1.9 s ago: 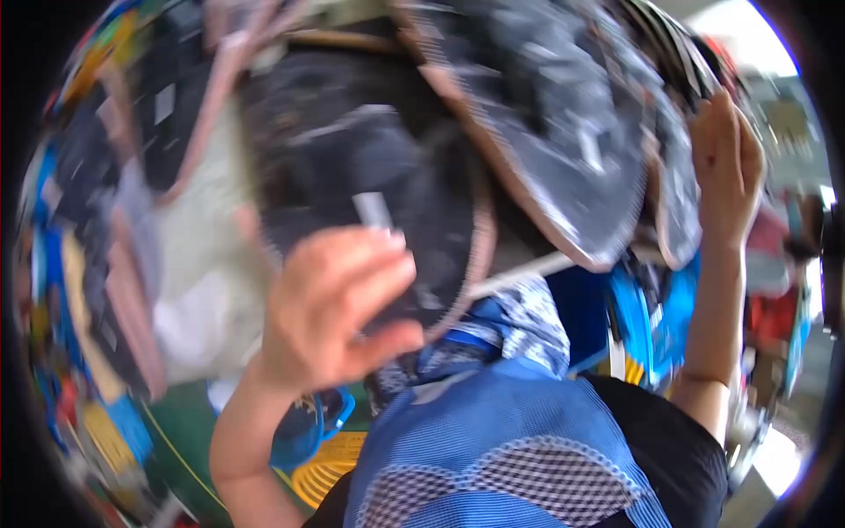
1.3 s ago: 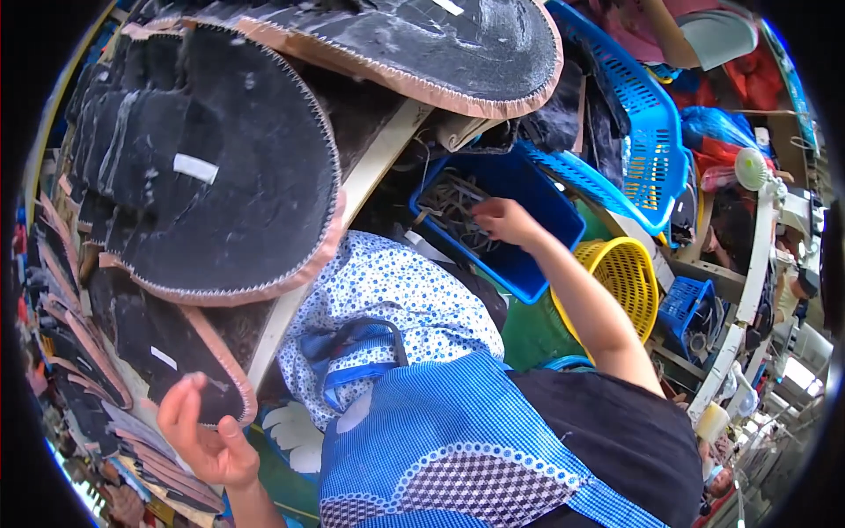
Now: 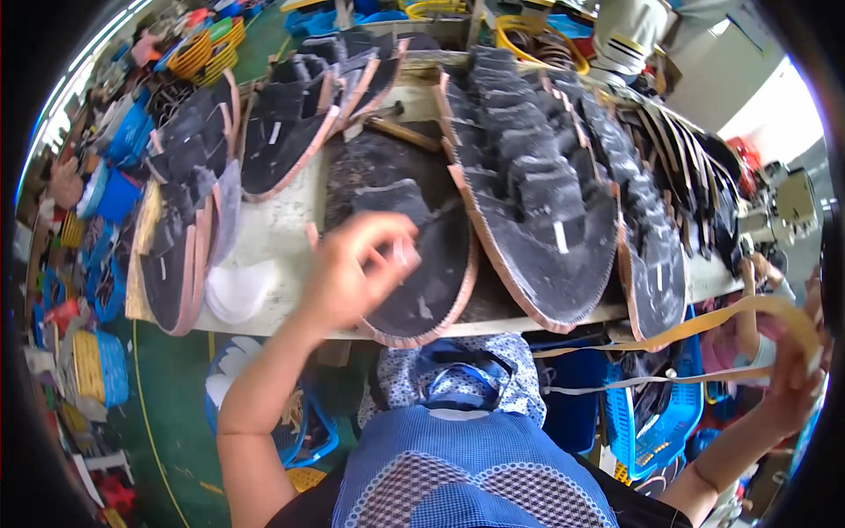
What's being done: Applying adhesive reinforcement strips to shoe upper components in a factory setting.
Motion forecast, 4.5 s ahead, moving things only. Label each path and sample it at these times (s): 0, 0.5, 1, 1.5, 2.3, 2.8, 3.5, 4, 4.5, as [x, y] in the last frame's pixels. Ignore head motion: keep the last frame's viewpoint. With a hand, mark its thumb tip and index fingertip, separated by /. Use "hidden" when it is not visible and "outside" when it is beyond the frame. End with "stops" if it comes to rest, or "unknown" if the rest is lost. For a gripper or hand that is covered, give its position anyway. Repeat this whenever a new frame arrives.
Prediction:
long adhesive tape strip with tan backing: [753, 306] [529, 203] [423, 209] [445, 203] [706, 333] [602, 237] [579, 183] [617, 190] [594, 228]
black shoe upper with pink trim: [416, 271] [395, 262] [393, 264] [386, 251] [398, 190] stops
left hand: [417, 259]/[410, 232] [379, 210]/[384, 192] [385, 226]/[392, 202] [364, 218]/[370, 202] [427, 170]/[427, 129] [525, 201]/[528, 179] [523, 193]/[525, 179] [539, 211]/[535, 172] [514, 177]/[523, 163]
right hand: [798, 355]/[786, 329] [534, 188]/[527, 200] [398, 217]/[396, 215] [436, 214]/[450, 178] [788, 295]/[786, 272] [606, 219]/[595, 216] [575, 193]/[589, 170] [633, 158]/[632, 162] [553, 172]/[547, 170]

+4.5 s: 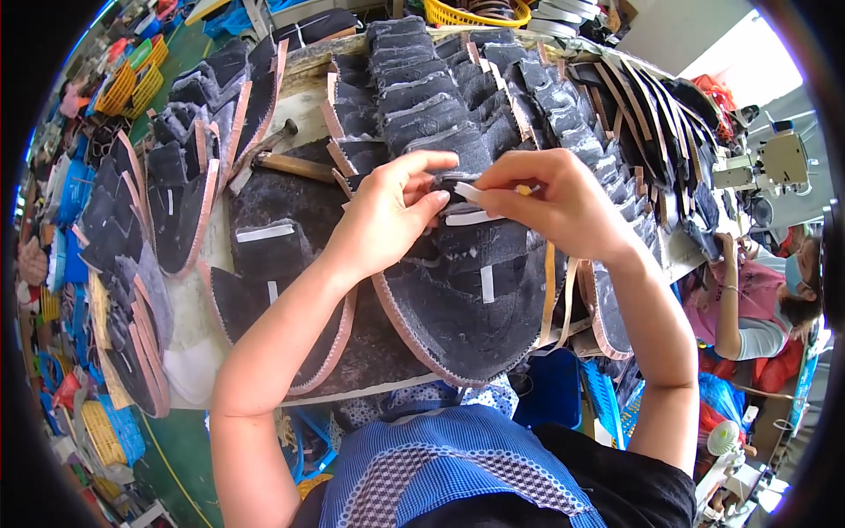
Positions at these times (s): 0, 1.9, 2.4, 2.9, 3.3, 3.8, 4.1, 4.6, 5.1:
long adhesive tape strip with tan backing: [551, 271] [712, 291] [522, 222] [544, 217] [558, 246] [694, 164] [523, 180] [522, 199] [543, 208]
left hand: [445, 199]/[457, 175] [419, 169]/[412, 145] [416, 181]/[437, 139] [425, 164]/[434, 147] [451, 165]/[455, 144] [401, 136]/[395, 111] [399, 145]/[410, 114] [412, 137]/[417, 117] [427, 129]/[443, 115]
right hand: [492, 198]/[485, 191] [754, 127]/[743, 119] [458, 169]/[455, 171] [491, 156]/[505, 127] [491, 146]/[501, 109] unknown

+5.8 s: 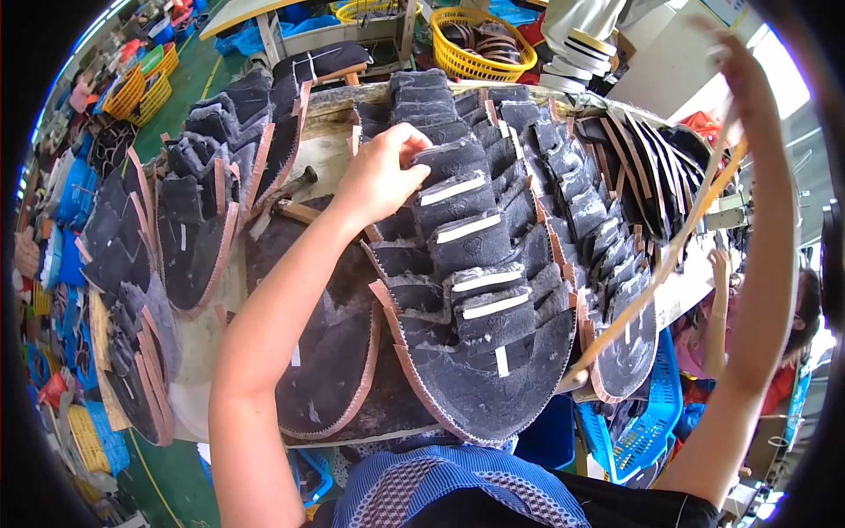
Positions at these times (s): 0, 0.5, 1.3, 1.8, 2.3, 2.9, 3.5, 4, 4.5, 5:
long adhesive tape strip with tan backing: [687, 231] [549, 233] [564, 234] [651, 259] [680, 471] [640, 343] [651, 332] [670, 338] [652, 332] [652, 332]
left hand: [425, 173]/[425, 152] [416, 179]/[432, 149] [433, 172]/[448, 150] [398, 148]/[400, 117] [610, 314]/[610, 292] [597, 298]/[612, 270] [601, 288]/[608, 270] [609, 276]/[617, 259] [594, 268]/[598, 256] [600, 276]/[608, 256]
right hand: [706, 60]/[686, 47] [442, 173]/[447, 170] [484, 150]/[500, 115] [723, 162]/[696, 150] [790, 419]/[794, 402] [627, 306]/[622, 298] [641, 286]/[652, 265] [693, 265]/[690, 271] [629, 275]/[621, 276] [612, 279]/[610, 275]

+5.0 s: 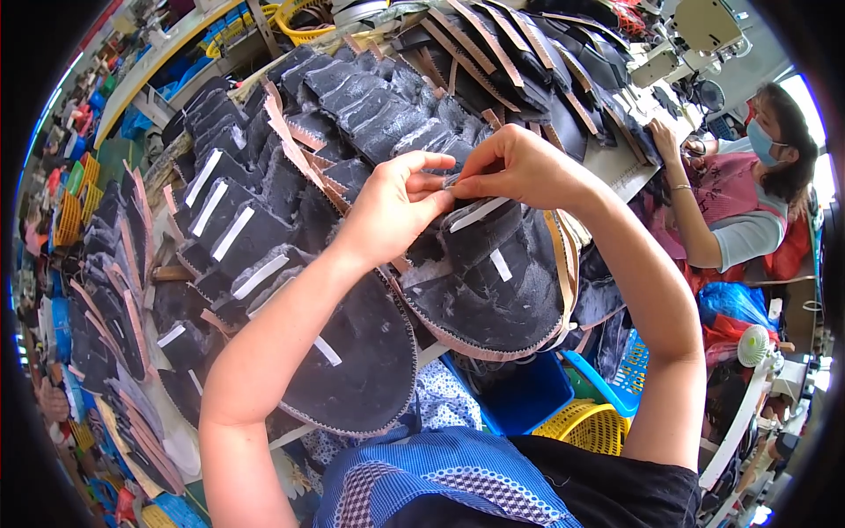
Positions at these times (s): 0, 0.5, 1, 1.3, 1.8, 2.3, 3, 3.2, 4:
long adhesive tape strip with tan backing: [560, 244] [564, 228] [574, 220] [574, 225] [569, 156] [539, 109] [555, 214] [551, 198] [593, 155]
left hand: [444, 198]/[453, 168] [444, 197]/[453, 170] [442, 185]/[446, 163] [468, 186]/[467, 163] [431, 186]/[421, 164] [415, 174]/[423, 146] [429, 186]/[442, 148] [430, 178]/[431, 148] [409, 165]/[399, 125]
right hand: [458, 196]/[464, 190] [498, 160]/[507, 122] [507, 142]/[519, 139] [502, 148]/[512, 148] [537, 83]/[531, 87] [596, 60]/[588, 84] [447, 176]/[449, 168] [478, 154]/[486, 142] [528, 61]/[541, 72]

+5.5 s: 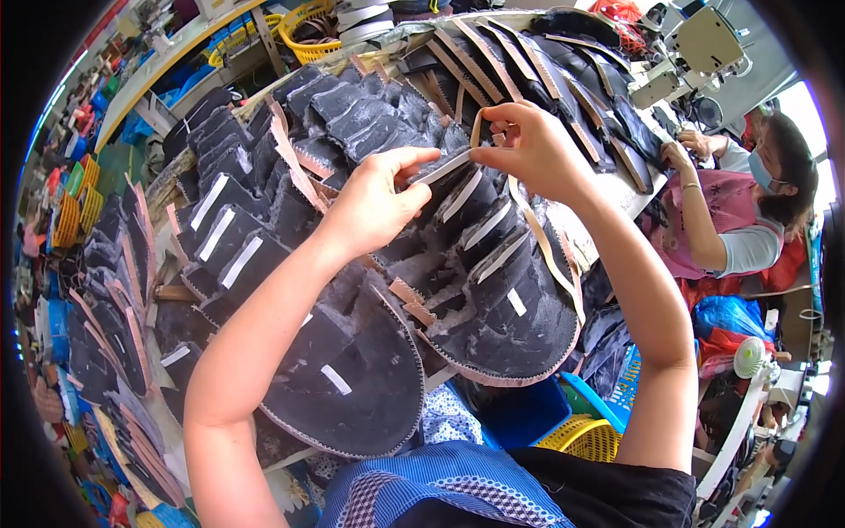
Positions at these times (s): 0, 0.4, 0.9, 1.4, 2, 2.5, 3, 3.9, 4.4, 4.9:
long adhesive tape strip with tan backing: [528, 211] [531, 156] [506, 177] [532, 202] [527, 190] [528, 161] [516, 164] [487, 170] [500, 173] [525, 160]
left hand: [420, 189]/[434, 161] [404, 187]/[420, 146] [384, 178]/[388, 153] [390, 170]/[397, 146] [407, 159]/[418, 133] [441, 148]/[431, 129] [360, 151]/[344, 134] [368, 150]/[379, 124] [372, 149]/[380, 127] [382, 134]/[392, 116]
right hand: [473, 160]/[485, 122] [535, 90]/[531, 89] [414, 149]/[415, 154] [417, 154]/[430, 143] [445, 128]/[447, 94] [517, 82]/[521, 87] unknown

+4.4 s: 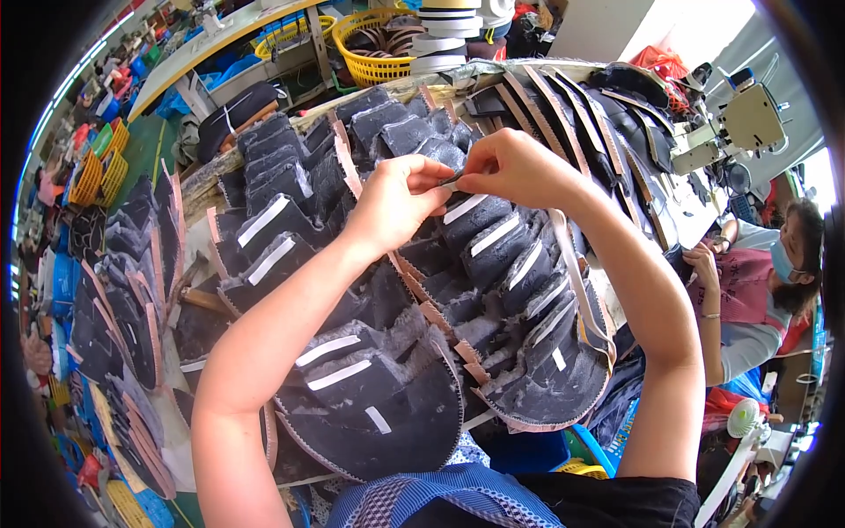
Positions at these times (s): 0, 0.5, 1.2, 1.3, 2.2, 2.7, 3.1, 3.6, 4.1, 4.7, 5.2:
long adhesive tape strip with tan backing: [564, 244] [586, 232] [559, 236] [558, 235] [709, 341] [644, 521] [423, 481] hidden hidden hidden hidden
left hand: [445, 197]/[455, 173] [456, 183]/[465, 162] [488, 170]/[479, 164] [485, 169]/[477, 167] [702, 251]/[708, 225] outside outside/[403, 515] [260, 486]/[236, 478] [213, 480]/[201, 479] [214, 477]/[198, 481] [214, 478]/[192, 477]
right hand: [467, 189]/[476, 181] [496, 165]/[504, 147] [504, 137]/[515, 120] [505, 145]/[510, 132] [724, 246]/[706, 235] unknown

